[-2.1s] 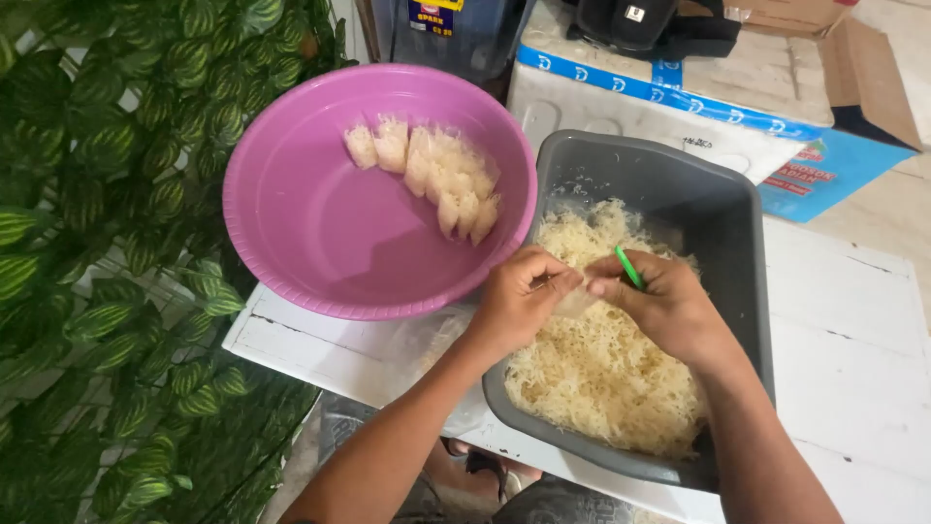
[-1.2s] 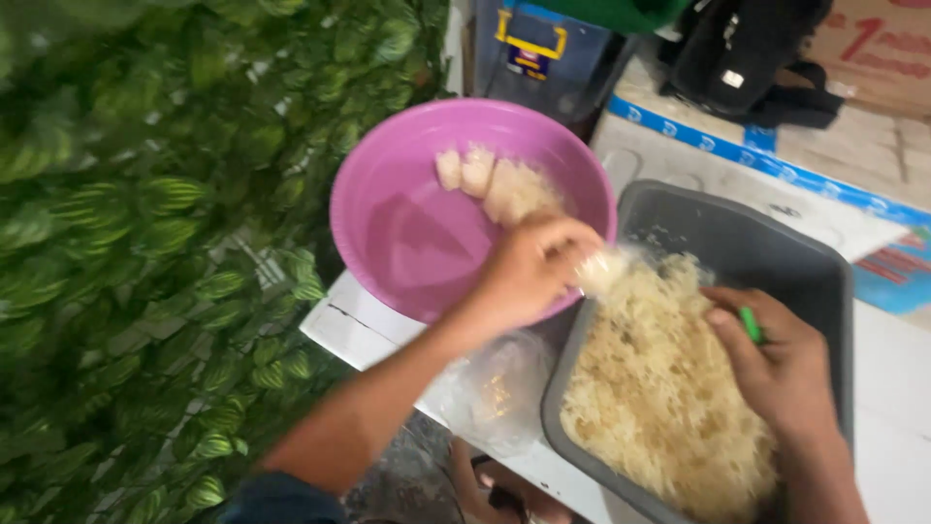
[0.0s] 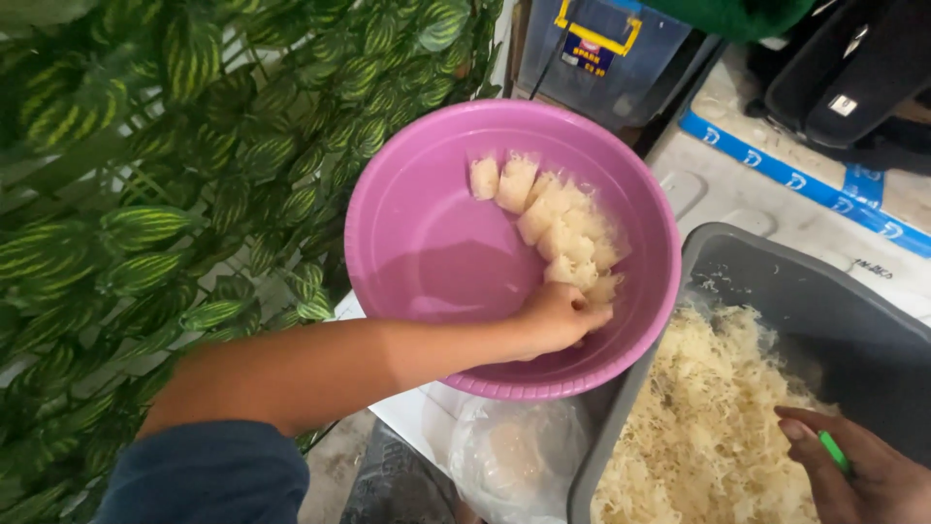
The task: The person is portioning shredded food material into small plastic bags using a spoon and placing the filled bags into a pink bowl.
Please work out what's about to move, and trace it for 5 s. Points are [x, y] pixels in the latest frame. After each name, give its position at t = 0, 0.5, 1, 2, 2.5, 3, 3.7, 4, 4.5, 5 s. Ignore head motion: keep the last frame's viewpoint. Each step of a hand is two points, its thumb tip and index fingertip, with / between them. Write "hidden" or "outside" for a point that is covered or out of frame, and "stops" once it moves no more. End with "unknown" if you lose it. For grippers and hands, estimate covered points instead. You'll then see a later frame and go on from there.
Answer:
green plastic spoon: [835, 453] [818, 440] [807, 435] [803, 433] [810, 435] [811, 436] [818, 444] [815, 437] [810, 441] [805, 443]
small plastic bag of shredded food: [596, 313] [579, 330] stops
small plastic bag of shredded food: [560, 272] [560, 272] [560, 272] [513, 283] [559, 292] stops
left hand: [609, 312]/[589, 330] [560, 322]/[560, 313] [578, 328]/[578, 327] [471, 283]/[478, 279] [568, 265]/[553, 279] [577, 252]/[557, 271] [544, 295]/[553, 305] [538, 293]/[554, 302] [495, 478]/[485, 505] [492, 424]/[502, 421]
right hand: [786, 422]/[776, 419] [783, 431]/[779, 419] [778, 431]/[775, 422] [773, 429]/[778, 436] [778, 431]/[786, 451] [780, 431]/[800, 463] [786, 436]/[827, 484] [786, 434]/[787, 440] [777, 433]/[795, 471] [770, 434]/[814, 485]

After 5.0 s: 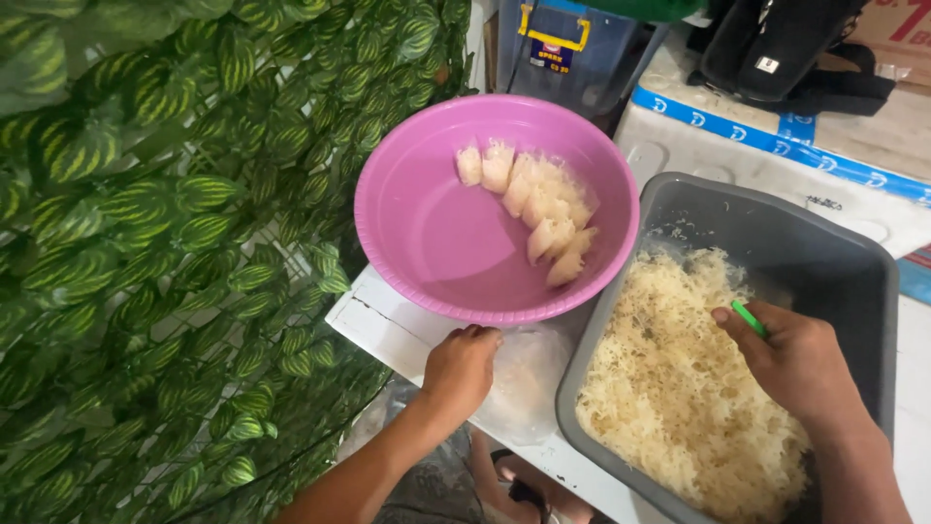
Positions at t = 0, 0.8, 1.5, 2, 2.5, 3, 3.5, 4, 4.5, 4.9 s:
green plastic spoon: [749, 319] [750, 318] [701, 356] [763, 332] [776, 339] [729, 355] [732, 391] [646, 385] [634, 360] [633, 365]
small clear plastic bag: hidden hidden [605, 375] [684, 353] [686, 258] [634, 265] [631, 264] [639, 266] [636, 263] [631, 264]
left hand: [490, 348]/[499, 346] [501, 354]/[504, 351] [581, 369]/[587, 365] [674, 358]/[661, 359] [698, 282]/[693, 290] [655, 272]/[670, 281] [637, 260]/[663, 271] [643, 265]/[668, 273] [640, 264]/[664, 265] [637, 255]/[664, 267]
right hand: [720, 318]/[762, 353] [723, 315]/[765, 352] [650, 387]/[636, 309] [714, 325]/[706, 331] [726, 297]/[716, 309] [723, 289]/[706, 324] [698, 326]/[697, 359] [638, 347]/[647, 385] [647, 329]/[639, 355] [640, 331]/[637, 359]

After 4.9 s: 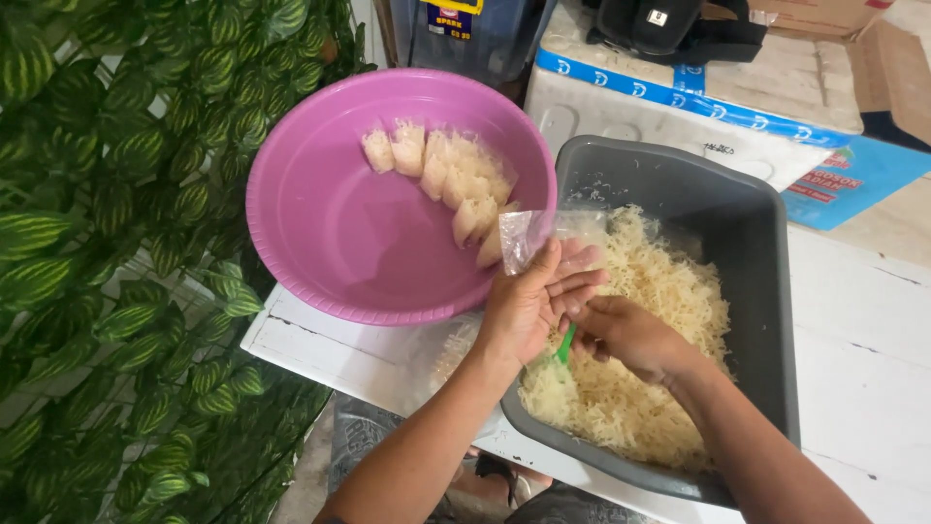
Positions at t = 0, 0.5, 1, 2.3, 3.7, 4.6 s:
green plastic spoon: [567, 341] [565, 334] [675, 273] [718, 250] [685, 245] [677, 269]
small clear plastic bag: [551, 242] [532, 232] [550, 231] [566, 237] [570, 243] [594, 285]
left hand: [556, 233]/[583, 240] [543, 232]/[568, 230] [561, 250]/[558, 219] [576, 253]/[586, 261] [590, 262]/[599, 254] [582, 256]/[614, 262]
right hand: [570, 306]/[571, 333] [561, 306]/[562, 334] [714, 226]/[685, 259] [773, 223]/[736, 238] [719, 226]/[681, 237] [696, 257]/[669, 283]

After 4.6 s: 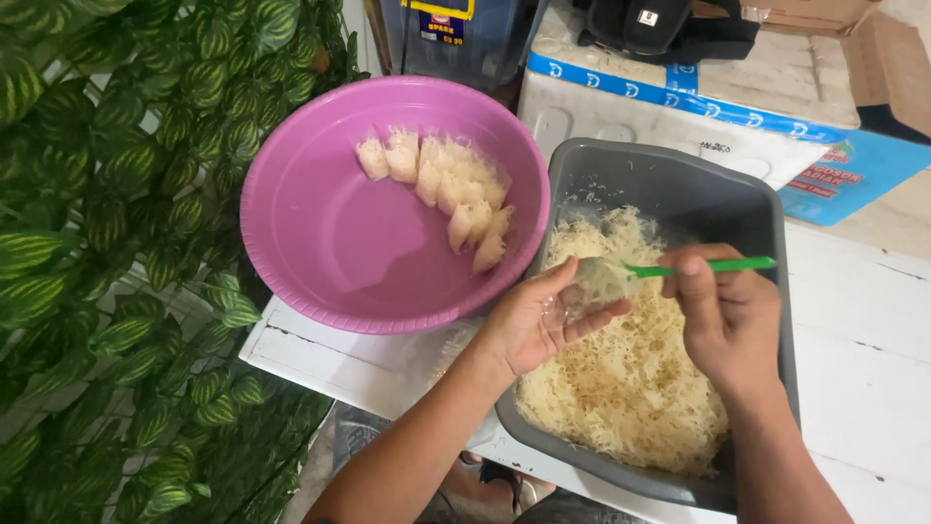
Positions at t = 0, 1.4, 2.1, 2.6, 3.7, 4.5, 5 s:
green plastic spoon: [671, 271] [629, 266] [563, 343] [556, 358] [690, 278] [695, 260] [766, 257]
small clear plastic bag: [589, 288] [583, 276] [583, 263] [582, 264] [586, 276] [593, 287] [603, 282]
left hand: [575, 260]/[609, 265] [567, 250]/[589, 252] [566, 244]/[564, 263] [569, 241]/[564, 261] [573, 265]/[579, 265] [589, 274]/[602, 267] [582, 268]/[594, 261]
right hand: [689, 259]/[663, 285] [603, 281]/[604, 306] [575, 315]/[571, 334] [566, 344]/[558, 349] [716, 231]/[703, 258] [718, 231]/[688, 254] [843, 243]/[769, 250]

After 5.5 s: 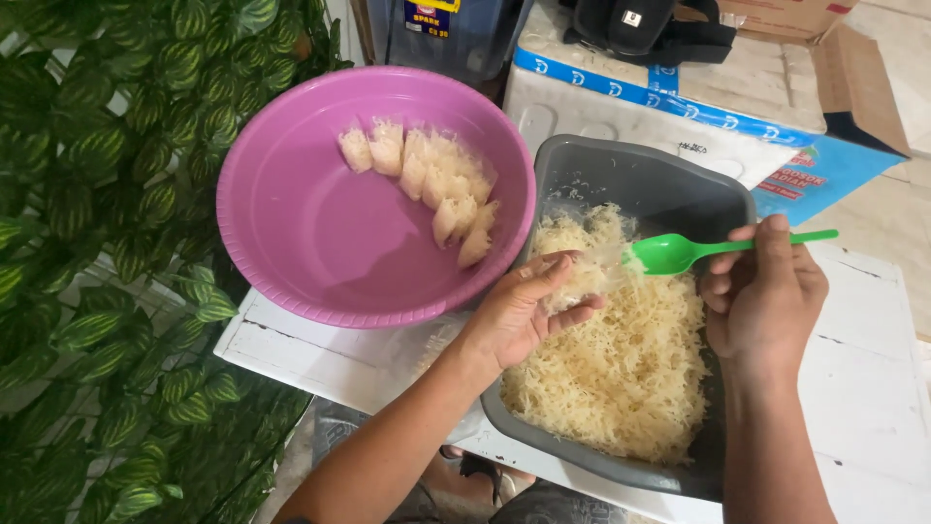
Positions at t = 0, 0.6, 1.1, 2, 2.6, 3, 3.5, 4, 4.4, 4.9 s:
green plastic spoon: [723, 247] [749, 255] [559, 342] [578, 325] [613, 310] [716, 269] [701, 261] [671, 258] [669, 294] [663, 296]
small clear plastic bag: [586, 274] [587, 266] [571, 252] [560, 256] [564, 255] [586, 283] [597, 298] [600, 288] [613, 318] [606, 312]
left hand: [568, 263]/[577, 258] [556, 260]/[577, 247] [548, 246]/[557, 260] [533, 228]/[555, 252] [534, 229]/[550, 250] [571, 266]/[567, 276] [583, 282]/[585, 289] [579, 279]/[606, 266] [618, 337]/[624, 304] [620, 334]/[621, 304]
right hand: [780, 216]/[737, 240] [806, 234]/[749, 255] [571, 315]/[562, 336] [580, 296]/[578, 321] [622, 262]/[609, 296] [742, 216]/[732, 281] [732, 211]/[708, 241] [699, 224]/[667, 249] [689, 291]/[663, 298] [692, 290]/[661, 304]

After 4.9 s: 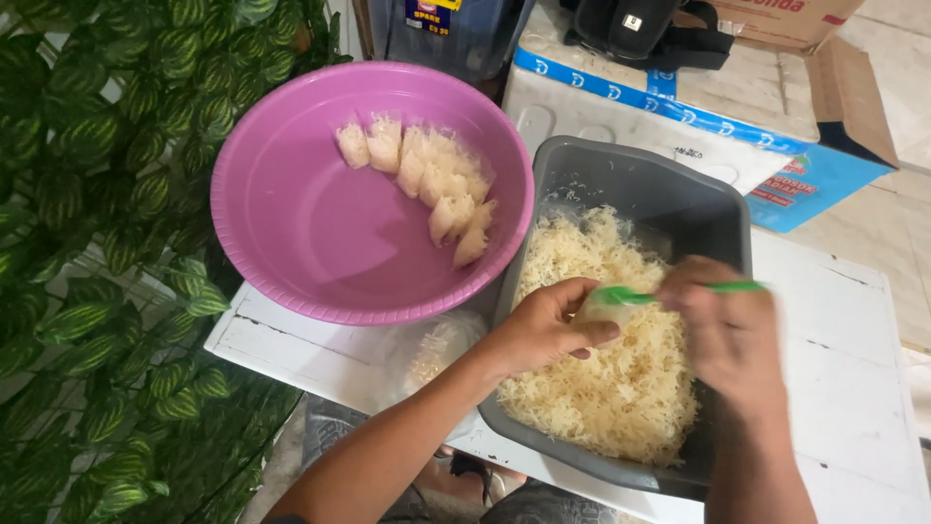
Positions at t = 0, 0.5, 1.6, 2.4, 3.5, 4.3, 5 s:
green plastic spoon: [662, 295] [669, 295] hidden [678, 266] [656, 298] [768, 270] [670, 292]
small clear plastic bag: [604, 311] [609, 312] [577, 273] [575, 276] [592, 307] [595, 300] [595, 300]
left hand: [617, 333]/[618, 304] [619, 339]/[623, 307] [590, 285]/[581, 266] [597, 293]/[581, 269] [618, 328]/[614, 296] [616, 320]/[609, 285] [617, 326]/[609, 284]
right hand: [691, 290]/[659, 304] [703, 287]/[670, 302] [559, 316]/[552, 326] [708, 227]/[684, 247] [673, 300]/[646, 305] [796, 259]/[729, 271] [621, 305]/[625, 298]

